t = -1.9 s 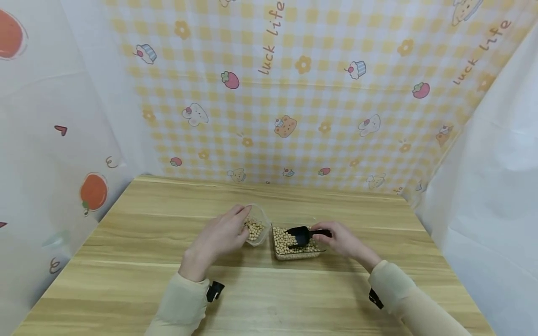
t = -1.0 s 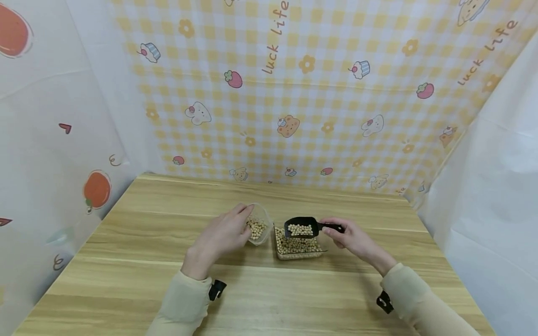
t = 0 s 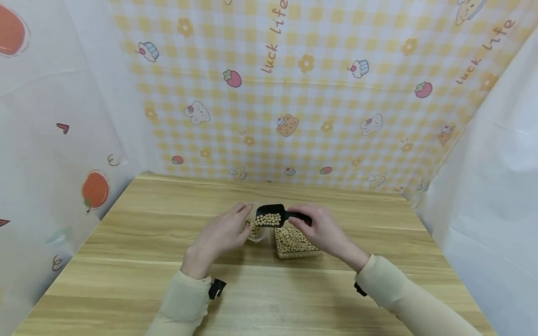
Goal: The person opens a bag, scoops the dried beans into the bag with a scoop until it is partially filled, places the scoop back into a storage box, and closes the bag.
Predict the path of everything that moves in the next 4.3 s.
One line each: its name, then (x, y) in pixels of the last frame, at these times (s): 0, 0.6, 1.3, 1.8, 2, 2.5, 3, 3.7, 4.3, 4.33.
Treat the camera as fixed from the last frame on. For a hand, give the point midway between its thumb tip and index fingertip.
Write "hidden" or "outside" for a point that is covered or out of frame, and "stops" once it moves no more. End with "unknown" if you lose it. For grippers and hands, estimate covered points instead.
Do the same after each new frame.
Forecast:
black plastic scoop: (280, 216) (278, 218) (313, 226) (311, 230) (310, 230) (307, 231) (307, 231) (314, 227) stops
right hand: (284, 218) (284, 222) (322, 228) (320, 229) (319, 230) (316, 231) (316, 223) (298, 197) (264, 223) (263, 224)

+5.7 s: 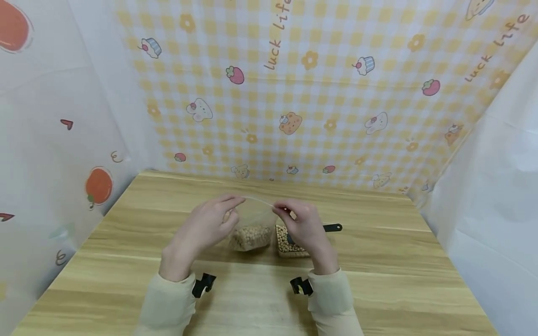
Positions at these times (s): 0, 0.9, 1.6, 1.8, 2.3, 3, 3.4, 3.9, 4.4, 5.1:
left hand: (239, 206) (234, 209) (226, 213) (226, 214) (229, 215) (233, 218) (238, 219) (249, 222) (250, 222) (245, 222)
right hand: (268, 211) (271, 208) (273, 215) (274, 216) (273, 217) (268, 219) (262, 220) (256, 222) stops

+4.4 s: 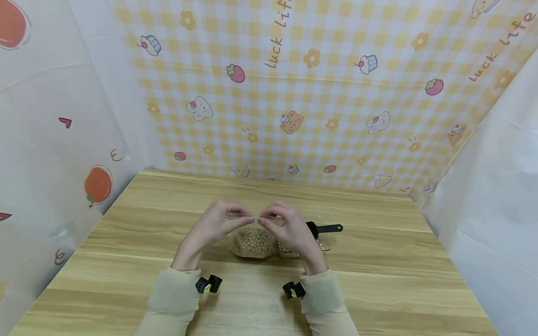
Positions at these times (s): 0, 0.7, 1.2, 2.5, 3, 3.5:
clear zip bag of beans: (255, 237) (254, 237) (254, 238) (253, 236) (251, 228) (250, 221)
left hand: (250, 223) (245, 222) (242, 222) (232, 215) (231, 205) (232, 195)
right hand: (255, 223) (255, 224) (261, 225) (274, 219) (270, 206) (266, 196)

